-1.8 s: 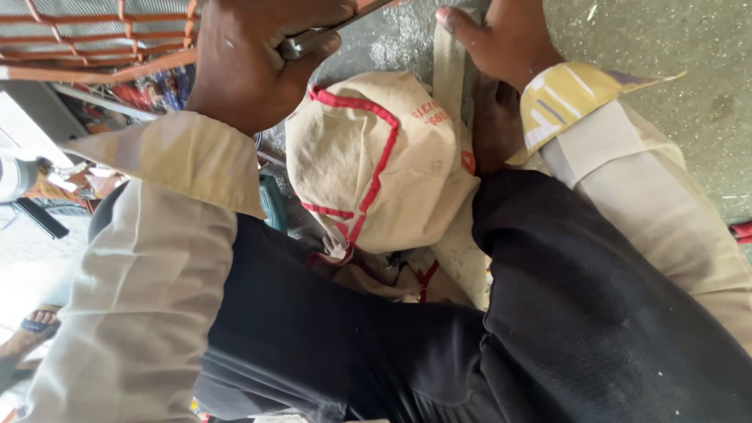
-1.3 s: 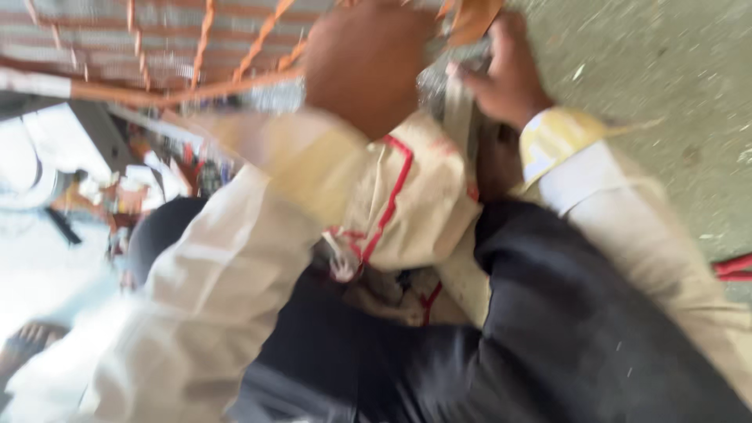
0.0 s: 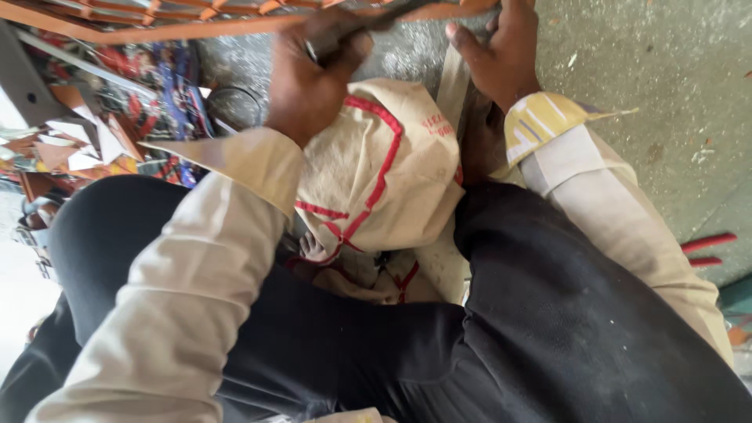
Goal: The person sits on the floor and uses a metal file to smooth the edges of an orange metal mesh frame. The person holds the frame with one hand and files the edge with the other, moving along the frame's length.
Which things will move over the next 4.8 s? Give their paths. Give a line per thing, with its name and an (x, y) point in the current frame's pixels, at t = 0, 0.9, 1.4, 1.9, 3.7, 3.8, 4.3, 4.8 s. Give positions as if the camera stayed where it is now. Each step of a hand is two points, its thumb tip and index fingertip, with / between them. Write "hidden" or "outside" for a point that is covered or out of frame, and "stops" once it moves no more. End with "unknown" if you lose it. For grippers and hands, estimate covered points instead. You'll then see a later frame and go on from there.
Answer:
flat metal file: (376, 22) (380, 30) (396, 32) (377, 22) (357, 12) (342, 22) (371, 13) (381, 12)
orange metal mesh frame: (200, 12) (222, 12) (231, 22) (203, 25) (210, 19) (199, 35) (211, 26) (200, 26)
left hand: (376, 35)/(372, 26) (352, 53)/(358, 59) (386, 52)/(386, 39) (352, 44)/(353, 29) (339, 35)/(330, 56) (344, 29)/(333, 49) (367, 23)/(353, 37) (369, 27)/(359, 33)
right hand: (444, 22)/outside (454, 8)/outside (461, 8)/(482, 15) (470, 15)/(488, 14) (467, 8)/(482, 4) (465, 6)/(485, 6) (469, 13)/(486, 12) (476, 6)/outside

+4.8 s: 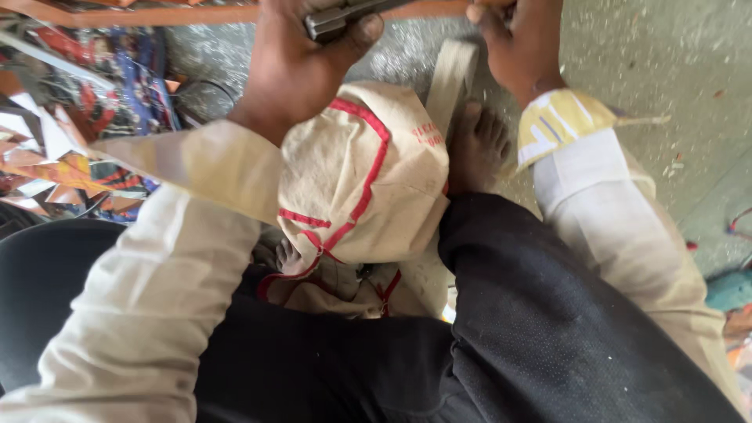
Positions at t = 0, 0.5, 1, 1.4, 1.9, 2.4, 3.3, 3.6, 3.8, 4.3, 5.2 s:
flat metal file: (376, 6) outside outside (353, 5) outside outside outside outside outside outside outside
orange metal mesh frame: (176, 7) outside outside outside outside outside outside outside outside outside outside
left hand: (363, 21)/(352, 27) outside/(321, 21) (371, 26)/(375, 8) (361, 29)/(354, 31) (363, 16)/outside outside/(330, 26) outside/(304, 8) outside outside/(357, 7) (328, 13)/outside (339, 17)/outside
right hand: (472, 8)/outside (462, 2)/outside (452, 10)/outside (462, 1)/outside (462, 4)/outside outside (453, 3)/outside (451, 6)/outside (448, 4)/outside (481, 6)/outside outside

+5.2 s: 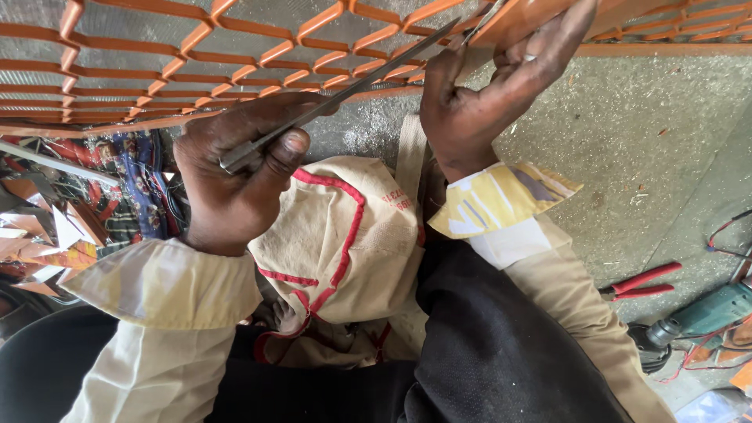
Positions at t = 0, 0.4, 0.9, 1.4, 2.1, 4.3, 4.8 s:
flat metal file: (343, 95) (367, 114) (357, 113) (365, 121) (356, 99) (339, 72) (368, 93)
orange metal mesh frame: (235, 49) (230, 54) (236, 58) (227, 55) (236, 45) (201, 66) hidden
left hand: (300, 130)/(304, 103) (331, 162)/(337, 142) (322, 161)/(322, 134) (316, 167)/(319, 142) (313, 138)/(336, 140) (299, 100)/(299, 113) (341, 117)/(342, 93)
right hand: (454, 47)/(575, 25) (455, 56)/(573, 14) (451, 54)/(569, 12) (439, 48)/(570, 12) (422, 80)/(553, 20) (415, 72)/(508, 2) unknown

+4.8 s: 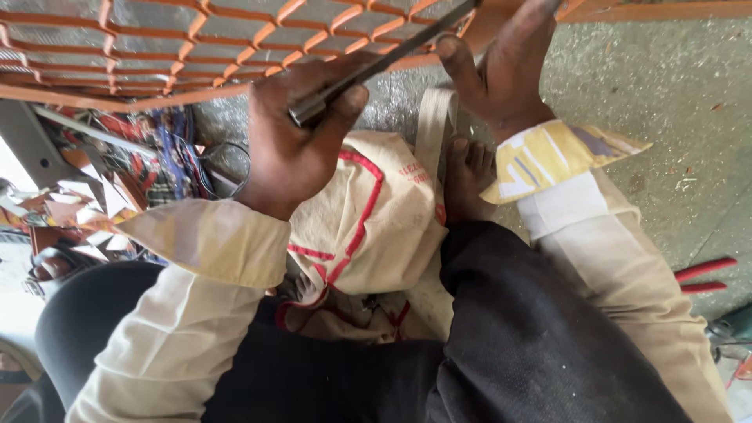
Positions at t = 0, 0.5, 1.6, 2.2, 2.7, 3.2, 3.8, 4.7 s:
flat metal file: (385, 60) (376, 55) (353, 91) outside outside outside (347, 17) outside
left hand: (357, 85)/(360, 61) (350, 78)/(349, 74) (314, 148)/(324, 130) (274, 43)/(280, 77) (327, 17)/outside (290, 22)/(292, 4) (279, 60)/(283, 70) (210, 69)/(229, 101)

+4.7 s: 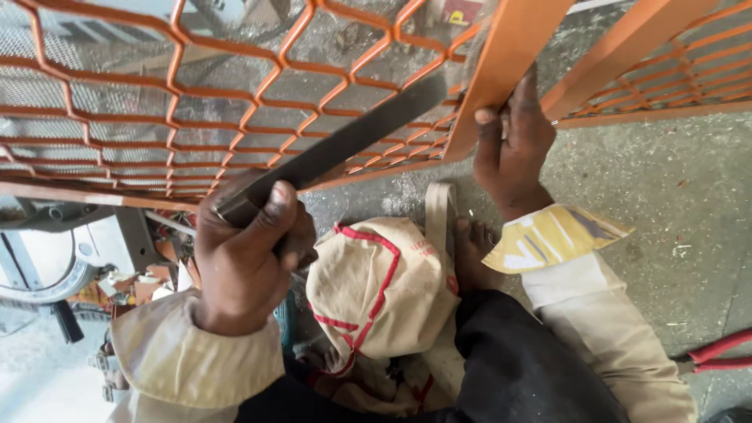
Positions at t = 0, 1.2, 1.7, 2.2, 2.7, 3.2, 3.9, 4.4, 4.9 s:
flat metal file: (341, 145) (374, 125) (362, 125) (349, 126) (347, 118) (346, 116) (372, 139) (344, 124) (348, 122)
orange metal mesh frame: (247, 88) (252, 104) (253, 111) (263, 103) (269, 101) (272, 103) (265, 114) (236, 87) (251, 57)
left hand: (279, 193)/(287, 210) (328, 167)/(326, 177) (311, 160)/(313, 180) (295, 146)/(315, 158) (288, 138)/(305, 153) (288, 136)/(308, 149) (353, 166)/(354, 134) (292, 182)/(301, 170) (271, 187)/(296, 213)
right hand: (486, 104)/(530, 57) (481, 105)/(525, 59) (479, 107)/(531, 58) (477, 110)/(524, 64) (474, 113)/(521, 63) (472, 111)/(522, 64) (481, 104)/(531, 59) (465, 103)/(579, 26) (462, 76)/(576, 7)

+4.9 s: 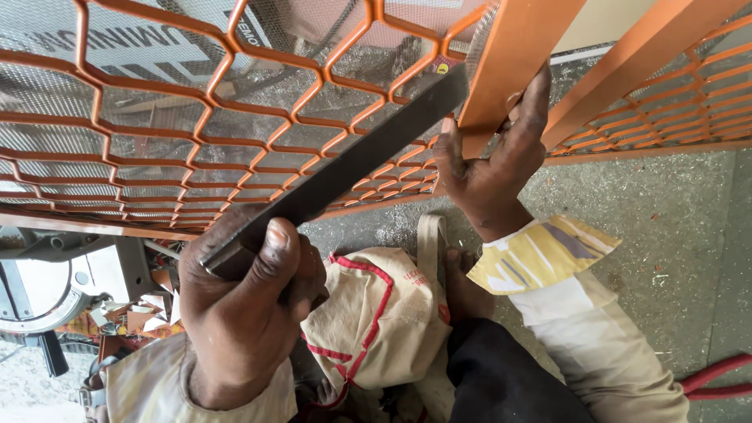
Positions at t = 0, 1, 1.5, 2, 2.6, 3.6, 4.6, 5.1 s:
flat metal file: (347, 167) (344, 155) (341, 136) (346, 165) (338, 137) (340, 131) (351, 132) (368, 173)
orange metal mesh frame: (259, 106) (258, 127) (261, 122) (263, 120) (262, 116) (335, 157) (272, 121) (269, 162)
left hand: (276, 225)/(297, 248) (287, 206)/(300, 213) (278, 172)/(286, 199) (292, 174)/(294, 205) (271, 160)/(284, 183) (312, 157)/(329, 137) (305, 163)/(325, 163) (328, 206)/(338, 193)
right hand: (448, 123)/(544, 71) (448, 135)/(547, 75) (445, 134)/(550, 70) (446, 138)/(546, 77) (442, 138)/(548, 76) (467, 134)/(575, 73) (460, 130)/(563, 71) (464, 125)/(573, 64)

